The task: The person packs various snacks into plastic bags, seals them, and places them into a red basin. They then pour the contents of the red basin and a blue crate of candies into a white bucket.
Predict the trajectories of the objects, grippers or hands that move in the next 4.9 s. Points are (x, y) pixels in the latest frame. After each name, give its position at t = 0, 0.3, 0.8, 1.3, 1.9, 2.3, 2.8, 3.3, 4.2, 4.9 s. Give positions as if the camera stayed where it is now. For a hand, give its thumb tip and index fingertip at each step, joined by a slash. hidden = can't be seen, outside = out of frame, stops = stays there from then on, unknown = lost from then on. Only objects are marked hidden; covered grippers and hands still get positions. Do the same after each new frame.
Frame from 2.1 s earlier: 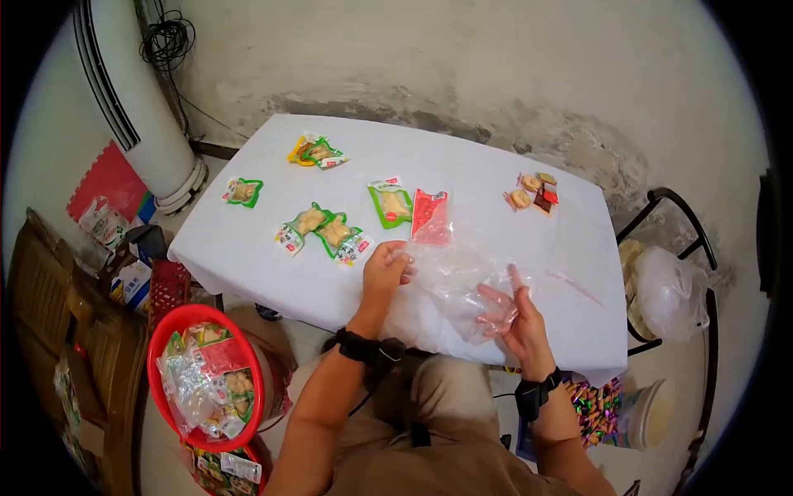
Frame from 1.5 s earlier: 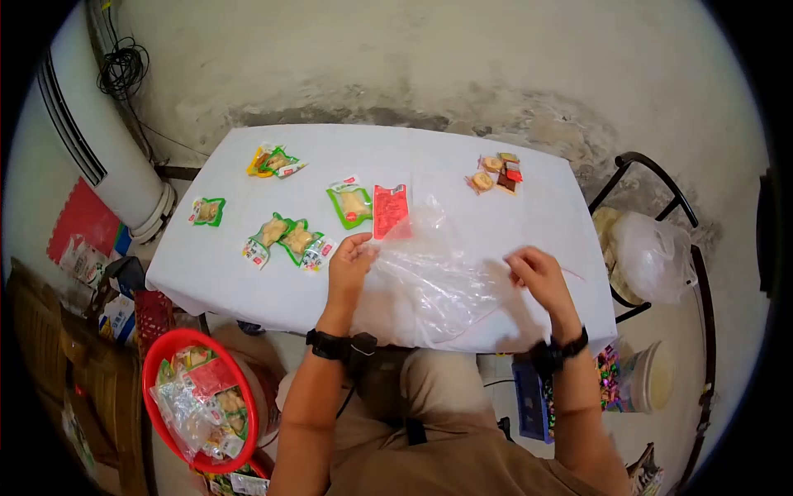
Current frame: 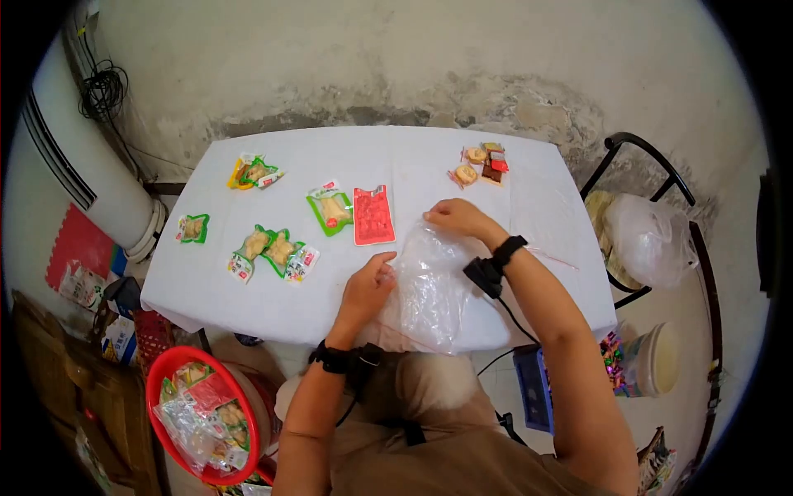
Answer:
clear zip plastic bag: (429, 285) (416, 276) (418, 265) (426, 268) (428, 267) (430, 265) (434, 270) (426, 272) stops
left hand: (393, 278)/(390, 253) (374, 274)/(370, 251) (391, 275)/(385, 245) (406, 295)/(391, 257) unknown
right hand: (428, 216)/(435, 216) (431, 198)/(435, 204) (444, 195)/(448, 199) (485, 241)/(494, 246) (493, 247)/(493, 244) (484, 257)/(488, 238) (469, 288)/(473, 256) (492, 257)/(493, 230) (618, 305)/(614, 314) (620, 297)/(622, 300)

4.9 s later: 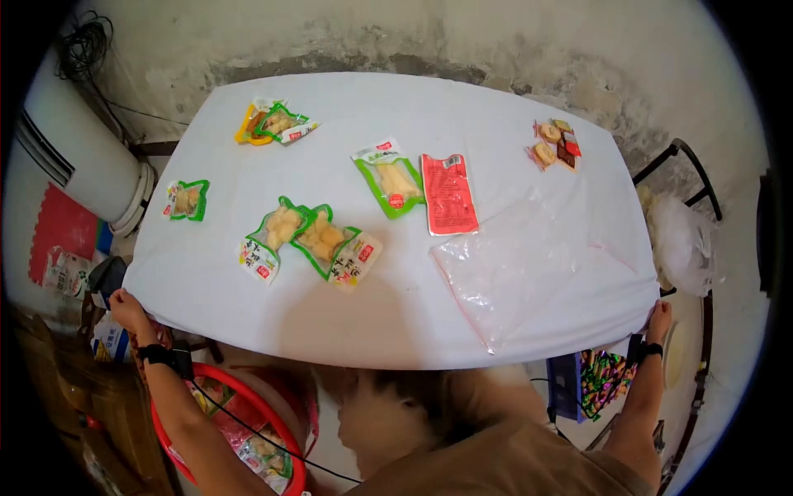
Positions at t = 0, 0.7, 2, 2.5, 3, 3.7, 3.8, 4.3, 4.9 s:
clear zip plastic bag: (508, 267) (508, 267) (516, 239) (517, 231) (518, 230) (527, 239) (524, 228) (526, 203) (509, 209)
red snack packet: (449, 193) (449, 193) (449, 193) (449, 193) (449, 193) (449, 193) (449, 193) (443, 188) (587, 266)
left hand: (121, 286)/(121, 289) (157, 270)/(141, 264) (511, 313)/(515, 304) (533, 308)/(522, 308) (526, 297)/(522, 297) (527, 317)/(533, 308) (527, 316)/(534, 307) (519, 312)/(519, 312) (530, 309)/(527, 309)
right hand: (658, 297)/(657, 299) (650, 304)/(657, 294) (568, 316)/(568, 313) (579, 293)/(579, 291) (556, 332)/(556, 318) (558, 339)/(559, 317) (564, 317)/(564, 296) (461, 230)/(467, 222) (631, 273)/(618, 268)

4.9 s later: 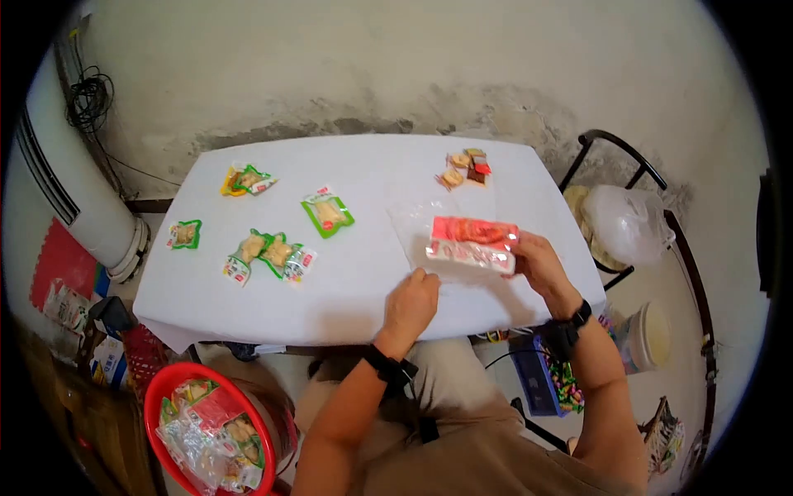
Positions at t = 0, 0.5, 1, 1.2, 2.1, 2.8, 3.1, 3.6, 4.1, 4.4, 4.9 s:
clear zip plastic bag: (421, 223) (442, 239) (441, 242) (442, 241) (434, 242) (435, 241) (434, 215) (447, 236) (429, 264) (443, 250) (443, 239)
red snack packet: (472, 244) (493, 288) (463, 254) (452, 249) (437, 226) (439, 226) (436, 220) stops
light green snack packet: (327, 212) (327, 212) (327, 212) (327, 212) (327, 212) (327, 212) (327, 212) (323, 217) (345, 218) (461, 234) (492, 280)
left hand: (433, 287)/(431, 288) (446, 288)/(447, 283) (449, 294)/(450, 287) (447, 295)/(449, 292) (443, 290)/(444, 280) (434, 288)/(433, 278) (433, 299)/(435, 292) (436, 306)/(437, 289) (433, 301)/(433, 299) (440, 292)/(436, 293) (458, 295)/(461, 281)
right hand: (509, 239)/(499, 239) (522, 291)/(511, 290) (501, 279)/(487, 273) (491, 275)/(478, 274) (491, 244)/(461, 255) (464, 275)/(461, 278) (358, 241)/(352, 225) (319, 208)/(310, 186) (350, 191)/(355, 185) (496, 220)/(488, 216) (517, 283)/(511, 279)

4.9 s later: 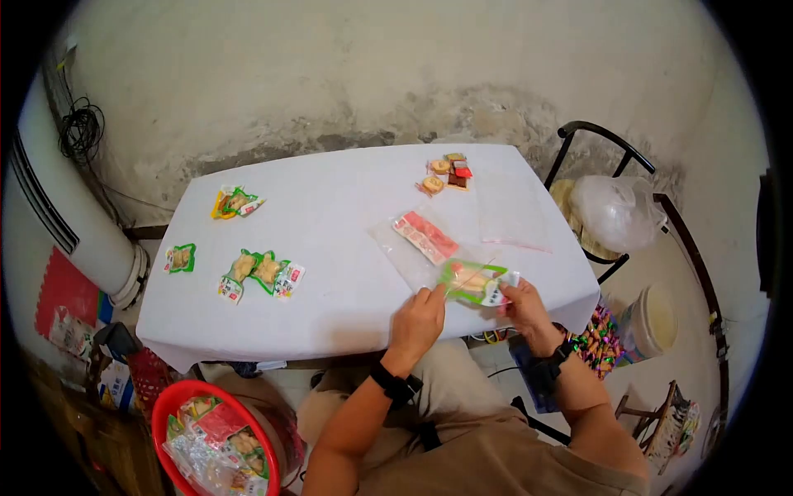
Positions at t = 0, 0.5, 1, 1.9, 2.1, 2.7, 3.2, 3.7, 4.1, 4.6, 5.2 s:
clear zip plastic bag: (421, 246) (412, 256) (402, 260) (399, 254) (402, 250) (398, 252) (392, 254) (387, 252) (378, 256) stops
red snack packet: (425, 236) (410, 237) (406, 240) (399, 234) stops
light green snack packet: (477, 281) (412, 271) (390, 265) (379, 252) (379, 252) (379, 252) (360, 243) hidden hidden hidden hidden
green chicken feet snack packet: (275, 273) (275, 273) (275, 273) (275, 273) (286, 267) (469, 292) (391, 261) (378, 253) stops
green chicken feet snack packet: (243, 202) (243, 202) (243, 202) (243, 202) (243, 202) (243, 202) (243, 202) (243, 202) (243, 202) (234, 204) (273, 185)
left hand: (441, 299)/(442, 285) (435, 296)/(439, 281) (434, 300)/(437, 281) (436, 308)/(427, 283) (440, 303)/(429, 275) (424, 284)/(423, 269) (427, 287)/(430, 269) (415, 286)/(418, 270) (419, 295)/(419, 286) (420, 309)/(416, 290) (417, 299)/(413, 286)
right hand: (501, 283)/(495, 279) (451, 277)/(444, 279) (428, 285)/(431, 291) (282, 274)/(293, 257) (286, 260)/(293, 252) (489, 286)/(486, 272) (414, 260)/(406, 246) (429, 272)/(420, 269) (372, 194)/(363, 191) (230, 221)/(220, 200) (268, 182)/(266, 187)

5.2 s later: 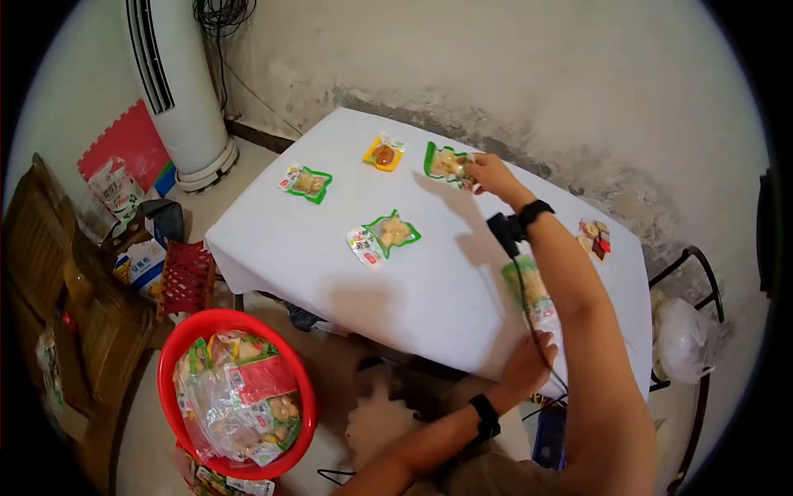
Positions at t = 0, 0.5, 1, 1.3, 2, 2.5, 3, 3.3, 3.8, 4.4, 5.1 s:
clear zip plastic bag: (533, 298) (551, 296) (564, 299) (562, 301) (560, 294) (566, 304) (567, 313) (601, 303) (581, 342) (579, 336) (590, 361)
red snack packet: (555, 280) (555, 280) (555, 280) (555, 280) (549, 261) (550, 262) (552, 266) (550, 297) (541, 354) (541, 351) (548, 363)
light green snack packet: hidden hidden hidden hidden hidden hidden hidden hidden (514, 360) (515, 356) (525, 374)
green chicken feet snack packet: (450, 165) (590, 355) (556, 353) (564, 322) (548, 286) (558, 292) (555, 296) hidden hidden hidden hidden
left hand: (551, 348)/(552, 335) (557, 332)/(558, 328) (560, 327)/(564, 321) (565, 340)/(571, 335) (560, 340)/(568, 335) (558, 348)/(565, 339) (527, 359)/(537, 349) (575, 286)/(578, 280) (559, 274)/(556, 278) (559, 282)/(554, 281) (583, 308)/(586, 282)
right hand: (467, 164)/(458, 167) (620, 350)/(608, 347) (585, 348)/(574, 350) (595, 334)/(583, 333) (566, 307)/(562, 297) (590, 348)/(606, 327) (599, 338)/(597, 327) (625, 305)/(623, 297) (630, 295)/(624, 296) (626, 283)/(619, 287) (629, 306)/(626, 306)

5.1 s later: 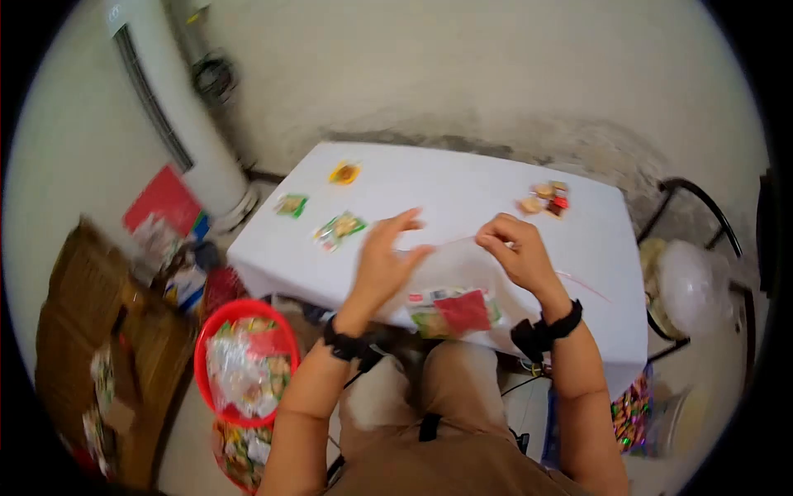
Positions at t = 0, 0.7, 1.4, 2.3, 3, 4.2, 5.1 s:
clear zip plastic bag: (451, 291) (231, 382) (205, 366) (217, 374) (251, 347) hidden (247, 376)
red snack packet: (463, 311) (301, 347) (198, 357) (206, 366) (268, 341) hidden (234, 373)
light green snack packet: (429, 316) (325, 354) (227, 353) (234, 356) hidden hidden hidden
clear zip plastic bag: hidden hidden hidden hidden hidden (710, 291) (515, 258)
left hand: (425, 242)/(418, 221) (299, 282)/(304, 282) (194, 388)/(201, 386) (230, 414)/(221, 413) (260, 361)/(234, 350) (441, 298)/(448, 283) (487, 283)/(474, 242)
right hand: (485, 237)/(489, 238) (363, 251)/(364, 249) (327, 299)/(328, 300) (341, 304)/(341, 305) (519, 266)/(520, 259) (707, 295)/(705, 296) (551, 250)/(552, 258)

